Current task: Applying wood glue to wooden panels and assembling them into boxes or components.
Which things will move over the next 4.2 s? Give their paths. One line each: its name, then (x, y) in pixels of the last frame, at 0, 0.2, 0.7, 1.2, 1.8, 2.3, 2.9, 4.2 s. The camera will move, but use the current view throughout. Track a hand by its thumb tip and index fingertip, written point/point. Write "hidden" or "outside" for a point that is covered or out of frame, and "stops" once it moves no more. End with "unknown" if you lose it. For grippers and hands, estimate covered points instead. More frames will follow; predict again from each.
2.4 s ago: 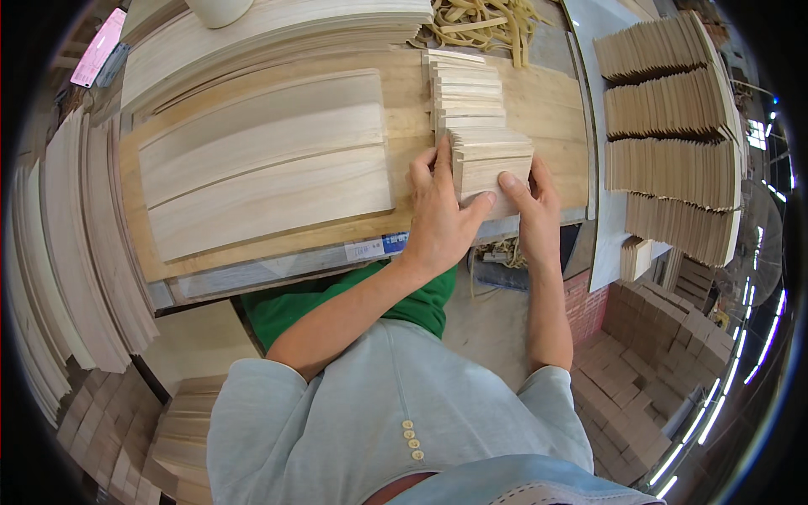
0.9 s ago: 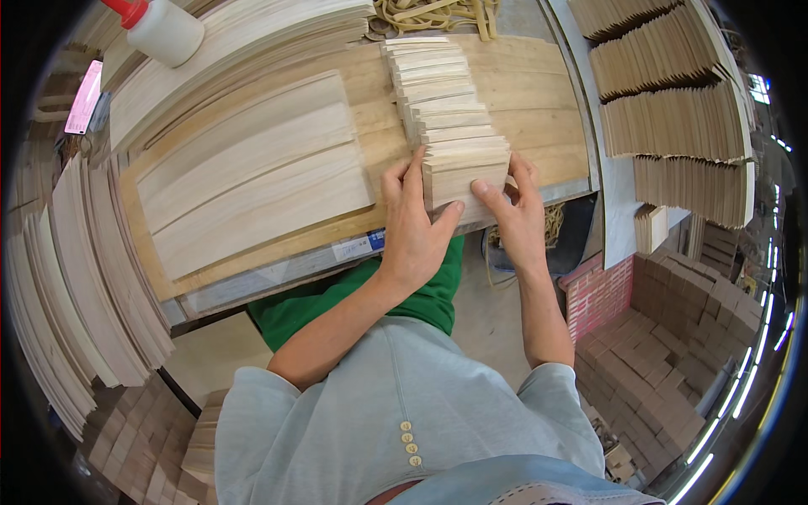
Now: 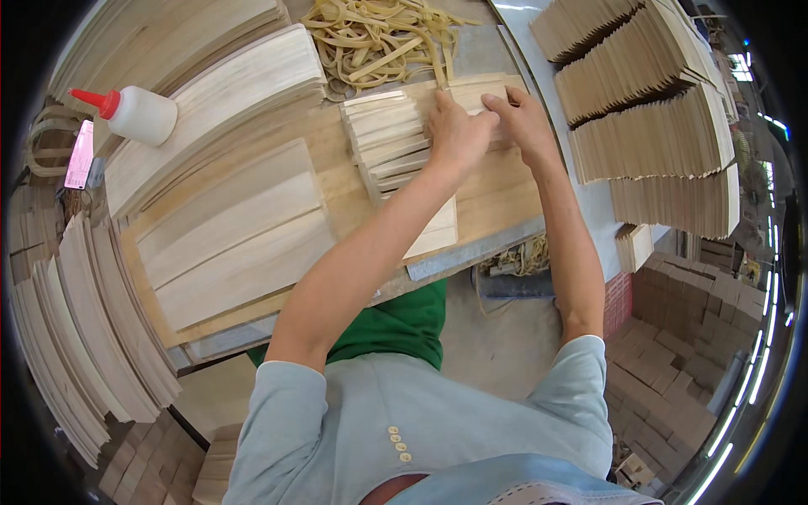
stack of small wooden panels: (485, 98) (483, 100) (481, 106) (485, 114) (489, 122) (492, 130) stops
stack of small wooden panels: (635, 247) (635, 247) (635, 247) (635, 247) (635, 247) (635, 247) (635, 247) (624, 291)
left hand: (487, 116)/(452, 98) (508, 126)/(448, 97) (508, 138)/(450, 105) (516, 156)/(458, 118) (530, 172)/(466, 128) (531, 192)/(471, 144) (522, 211)/(479, 153) (608, 294)/(602, 266)
right hand: (485, 98)/(487, 100) (498, 105)/(497, 106) (500, 112)/(500, 104) (507, 124)/(511, 114) (513, 137)/(522, 122) (520, 148)/(535, 129) (531, 168)/(546, 150) (612, 301)/(620, 289)

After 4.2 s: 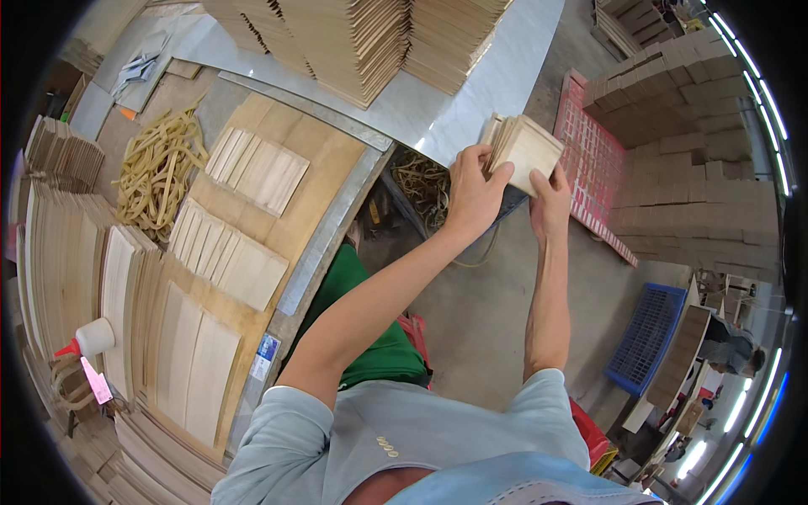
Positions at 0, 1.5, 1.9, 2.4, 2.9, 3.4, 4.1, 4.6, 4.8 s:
stack of small wooden panels: (524, 151) (290, 173) (290, 179) (297, 181) (302, 194) (302, 201) (254, 283) (301, 213) (308, 195)
left hand: (507, 170)/(482, 148) (330, 202)/(278, 198) (335, 211)/(277, 203) (339, 215)/(279, 201) (349, 225)/(287, 214) (354, 239)/(287, 220) (307, 312)/(246, 297) (362, 255)/(295, 231) (360, 235)/(301, 216)
right hand: (530, 169)/(537, 148) (314, 172)/(309, 136) (318, 177)/(314, 140) (328, 181)/(325, 142) (335, 191)/(331, 150) (340, 196)/(340, 148) (295, 271)/(283, 220) (345, 199)/(340, 150) (348, 183)/(344, 138)

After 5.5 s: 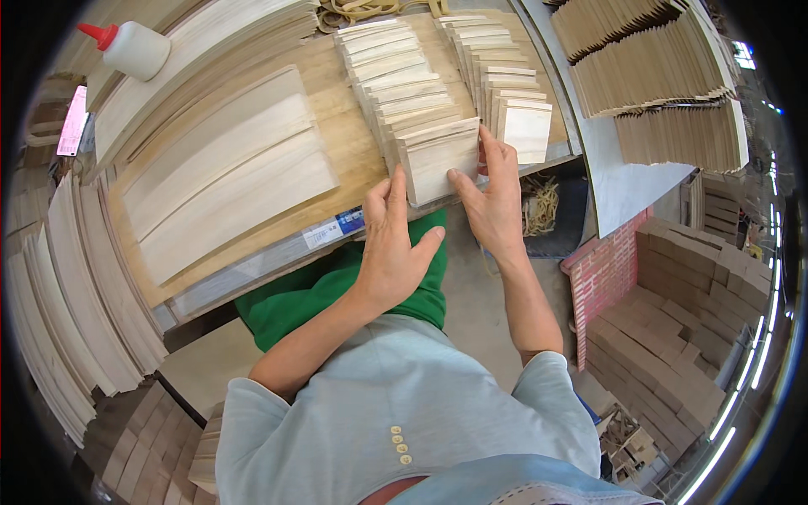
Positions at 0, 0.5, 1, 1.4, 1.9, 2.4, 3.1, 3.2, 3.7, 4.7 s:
white glue bottle with red nozzle: (136, 50) (136, 50) (136, 50) (136, 50) (136, 50) (136, 50) (137, 50) (135, 50) (128, 19) (554, 87)
left hand: (437, 236)/(397, 170) (414, 230)/(384, 168) (402, 256)/(402, 236) (292, 251)/(285, 235) unknown
right hand: (457, 178)/(485, 129) (450, 176)/(479, 134) (492, 149)/(508, 113) (316, 58)/(319, 15) unknown

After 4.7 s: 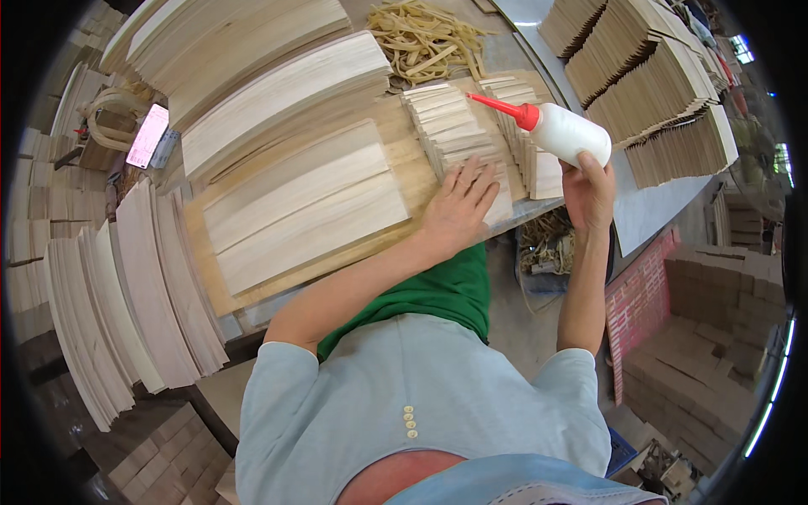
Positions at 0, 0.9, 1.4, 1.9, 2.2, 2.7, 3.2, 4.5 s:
white glue bottle with red nozzle: (568, 135) (494, 57) (490, 46) (507, 44) (501, 39) (471, 46) (461, 58) (505, 56)
right hand: (582, 151)/(580, 123) (523, 58)/(513, 50) (512, 47)/(507, 37) (532, 51)/(520, 42) (525, 42)/(517, 34) (479, 51)/(485, 40) (463, 69)/(474, 50) (505, 68)/(519, 52)

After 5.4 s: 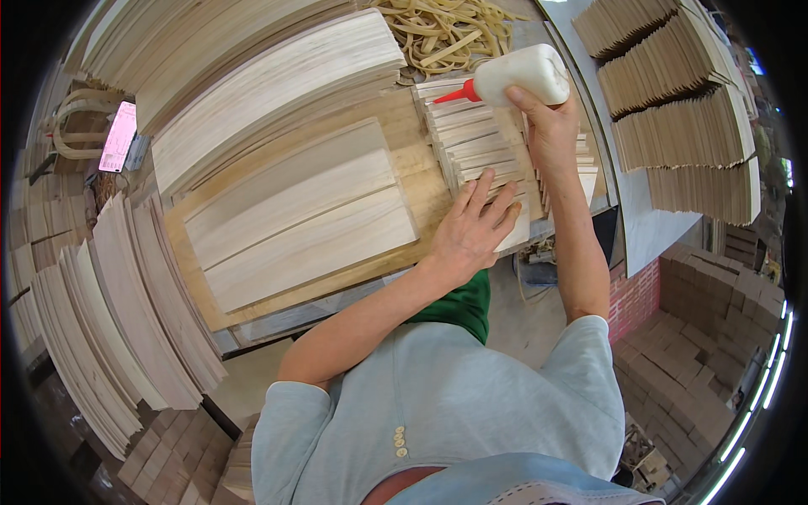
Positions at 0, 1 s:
white glue bottle with red nozzle: (519, 78) (521, 95)
right hand: (509, 90)/(527, 62) (510, 112)/(531, 77)

